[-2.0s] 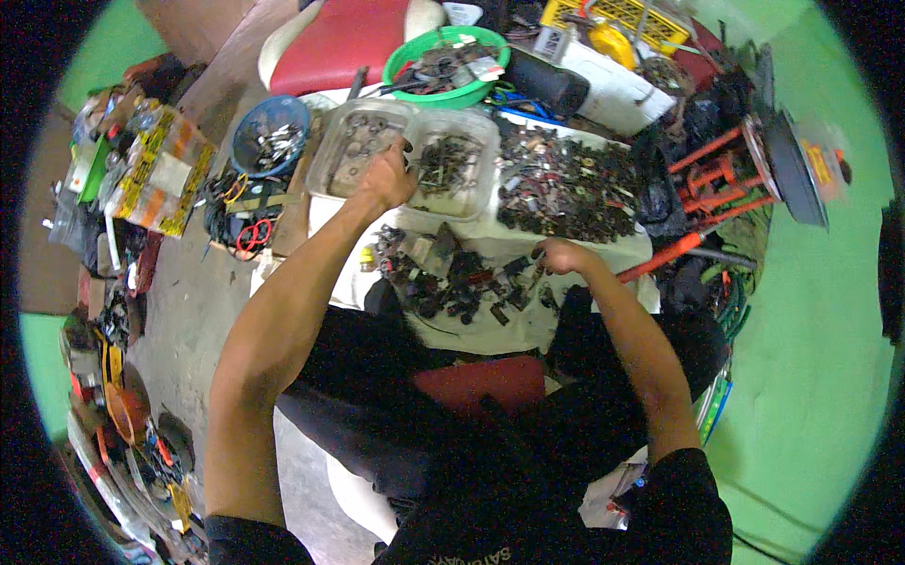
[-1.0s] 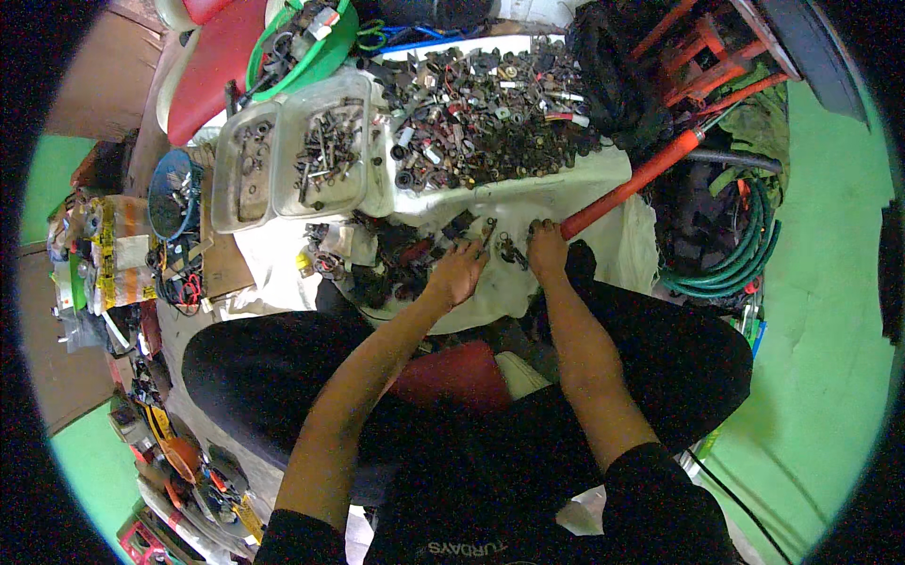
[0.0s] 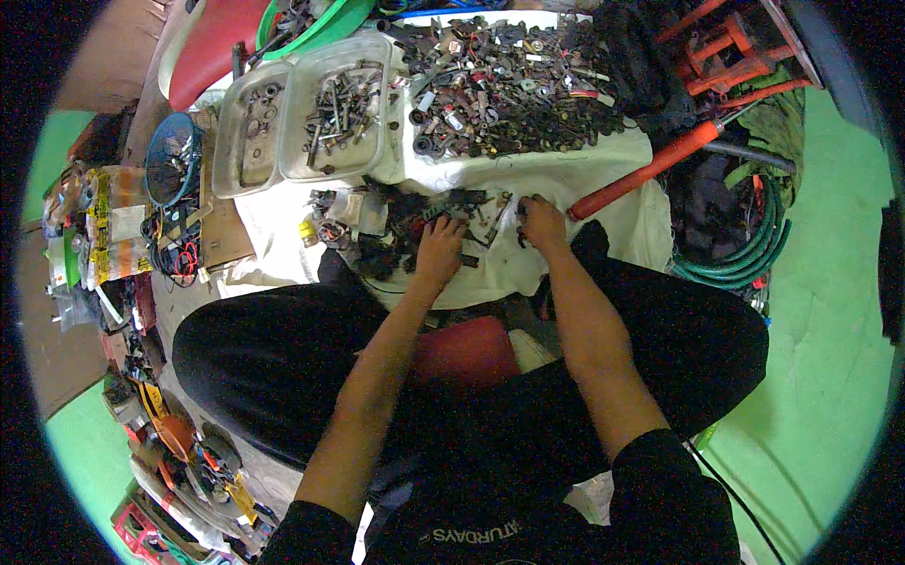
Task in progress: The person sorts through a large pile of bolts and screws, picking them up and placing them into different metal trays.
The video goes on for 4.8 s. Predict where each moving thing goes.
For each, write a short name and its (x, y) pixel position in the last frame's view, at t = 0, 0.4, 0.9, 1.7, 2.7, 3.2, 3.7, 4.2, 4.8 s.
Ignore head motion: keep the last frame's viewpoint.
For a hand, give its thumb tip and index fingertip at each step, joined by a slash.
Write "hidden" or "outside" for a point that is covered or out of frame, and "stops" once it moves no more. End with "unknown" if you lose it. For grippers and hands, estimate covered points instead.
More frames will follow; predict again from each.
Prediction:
handful of bolts and screws: hidden (550, 207) (521, 235) (505, 202) (505, 201) (518, 200) (499, 228) (488, 240) (494, 217)
left hand: (455, 253)/(463, 228) (480, 254)/(490, 232) (491, 263)/(503, 248) (466, 251)/(466, 223) (494, 239)/(486, 225) (468, 211)/(461, 210) (459, 216)/(447, 203) (485, 256)/(474, 240) (474, 236)/(469, 213)
right hand: (519, 216)/(525, 202) (534, 211)/(551, 202) (518, 248)/(532, 235) (501, 206)/(505, 210) (498, 203)/(509, 192) (526, 175)/(512, 186) (486, 234)/(506, 227) (494, 236)/(503, 231) (490, 209)/(493, 219)

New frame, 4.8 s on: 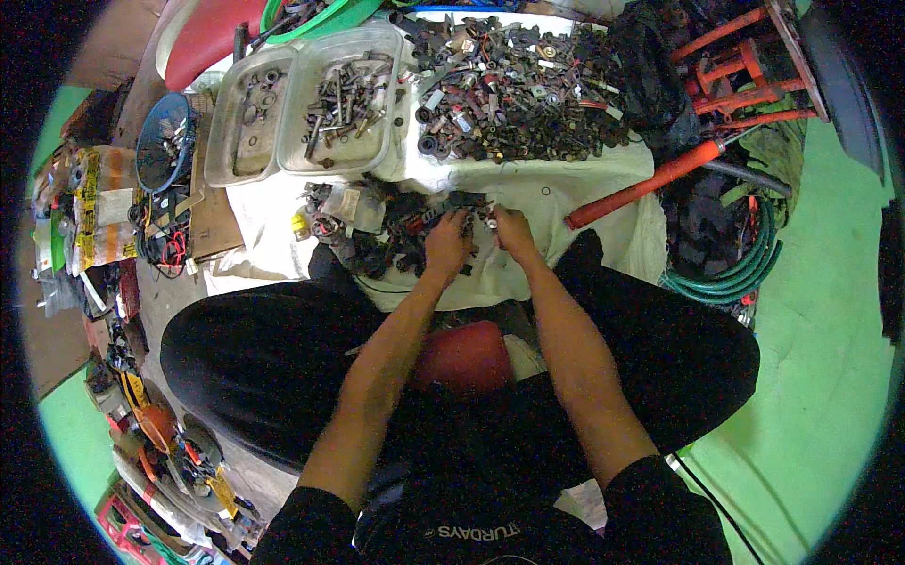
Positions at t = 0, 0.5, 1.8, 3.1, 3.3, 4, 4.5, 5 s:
handful of bolts and screws: (491, 220) (513, 226) (408, 58) (392, 11) (398, 13) (364, 20) (348, 25) (362, 28)
left hand: (469, 238)/(466, 214) (480, 225)/(479, 210) (260, 48)/(304, 1) (287, 7)/(334, 5) (332, 14)/outside (335, 21)/outside (301, 5)/outside outside
right hand: (488, 212)/(489, 222) (518, 206)/(509, 208) (394, 2)/(386, 25) outside outside outside outside outside

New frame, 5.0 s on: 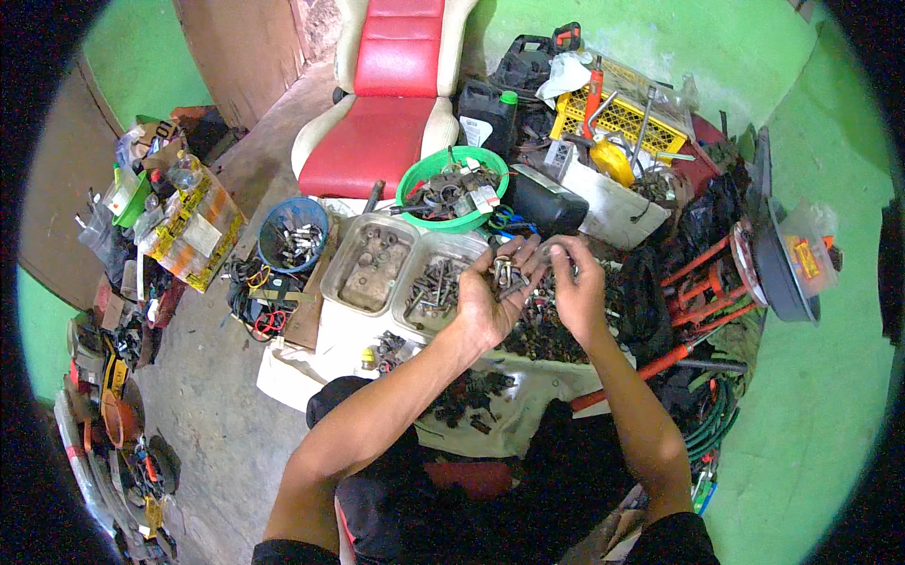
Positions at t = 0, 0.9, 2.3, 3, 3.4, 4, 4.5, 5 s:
handful of bolts and screws: (506, 277) (382, 278) (531, 288) (520, 299) (520, 310) (524, 320) (518, 313) (506, 309)
left hand: (493, 250)/(521, 239) (371, 257)/(394, 252) (527, 262)/(559, 251) (515, 274)/(544, 272) (511, 279)/(536, 286) (534, 292)/(547, 293) (516, 289)/(545, 288) (504, 284)/(552, 273)
right hand: (556, 250)/(550, 246) (419, 273)/(413, 266) (552, 298)/(560, 281) (579, 278)/(564, 270) (550, 310)/(539, 292) (543, 313)/(546, 301) (550, 309)/(551, 294) (592, 277)/(578, 273)

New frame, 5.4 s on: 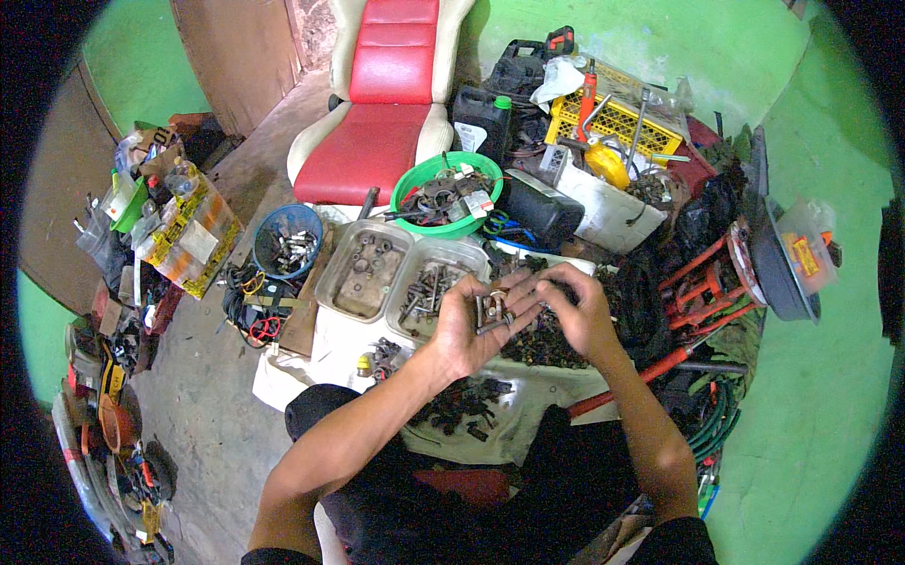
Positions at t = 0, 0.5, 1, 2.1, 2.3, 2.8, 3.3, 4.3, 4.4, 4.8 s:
handful of bolts and screws: (492, 311) (489, 324) (498, 327) (425, 303) (406, 293) (427, 297) (449, 302) (476, 288) stops
left hand: (489, 284)/(528, 273) (490, 293)/(519, 288) (494, 302)/(521, 304) (421, 276)/(464, 262) (395, 264)/(440, 246) unknown
right hand: (543, 289)/(540, 283) (506, 325)/(508, 301) (517, 320)/(515, 301) (527, 254)/(508, 257) (484, 272)/(473, 277) (491, 260)/(486, 249) (466, 309)/(458, 286) (522, 280)/(515, 294) (508, 285)/(504, 293) (494, 294)/(491, 287)

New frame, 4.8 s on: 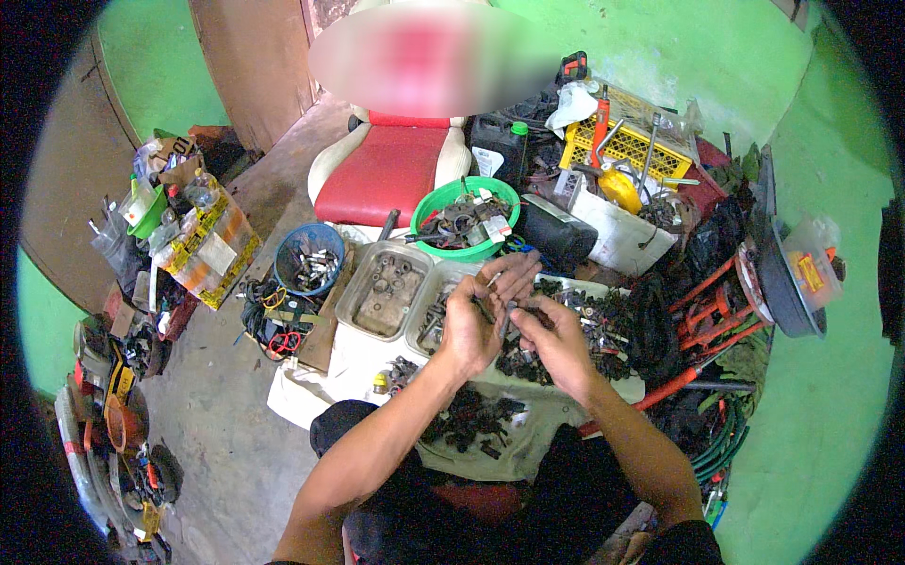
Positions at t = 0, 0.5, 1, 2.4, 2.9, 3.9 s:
flat metal piece with round hole: hidden hidden hidden (431, 367) (399, 328) (392, 289)
left hand: (492, 286)/(524, 257) (478, 277)/(492, 273) (460, 304)/(448, 291) (422, 358)/(411, 352) (393, 339)/(385, 326) (383, 316)/(381, 298)
right hand: (515, 314)/(511, 308) (517, 298)/(497, 306) (468, 289)/(452, 292) (434, 366)/(435, 357) (411, 338)/(406, 336) (404, 361)/(391, 363)

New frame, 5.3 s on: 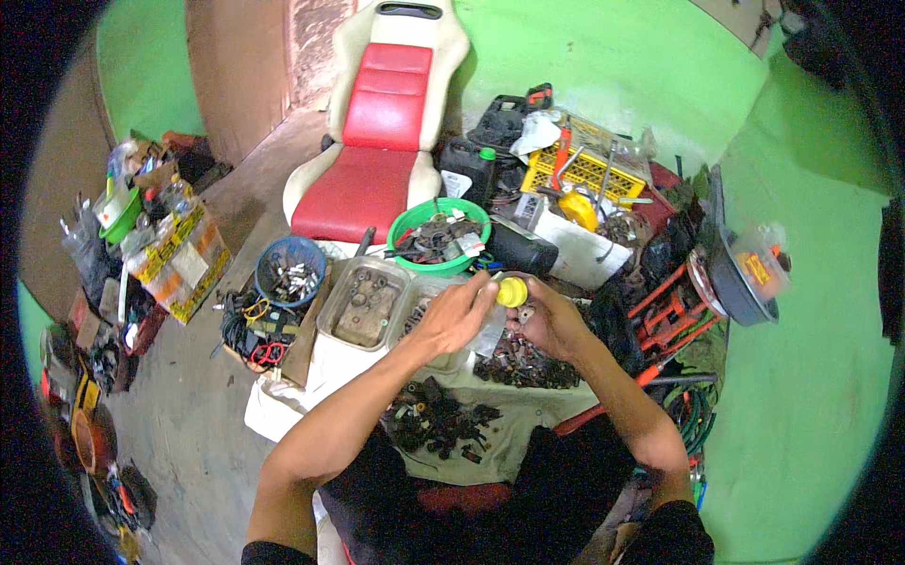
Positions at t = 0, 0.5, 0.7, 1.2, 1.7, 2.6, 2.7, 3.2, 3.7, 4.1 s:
yellow-capped metal part in clear plastic bag: (511, 294) (544, 304) (551, 293) (550, 280) (543, 300) (529, 302) (528, 302) (522, 297) (507, 308) (476, 254)
left hand: (490, 287)/(484, 282) (529, 307)/(514, 292) (532, 286)/(527, 291) (511, 282)/(529, 282) (520, 291)/(527, 285) (505, 283)/(515, 297) (503, 279)/(515, 294) (495, 274)/(518, 285) (492, 286)/(494, 289) (446, 248)/(438, 242)
right hand: (530, 277)/(507, 282) (556, 320)/(547, 293) (576, 303)/(556, 288) (552, 315)/(550, 307) (546, 317)/(541, 315) (538, 321)/(536, 324) (543, 316)/(534, 325) (533, 321)/(539, 307) (512, 323)/(517, 311) (493, 262)/(488, 263)

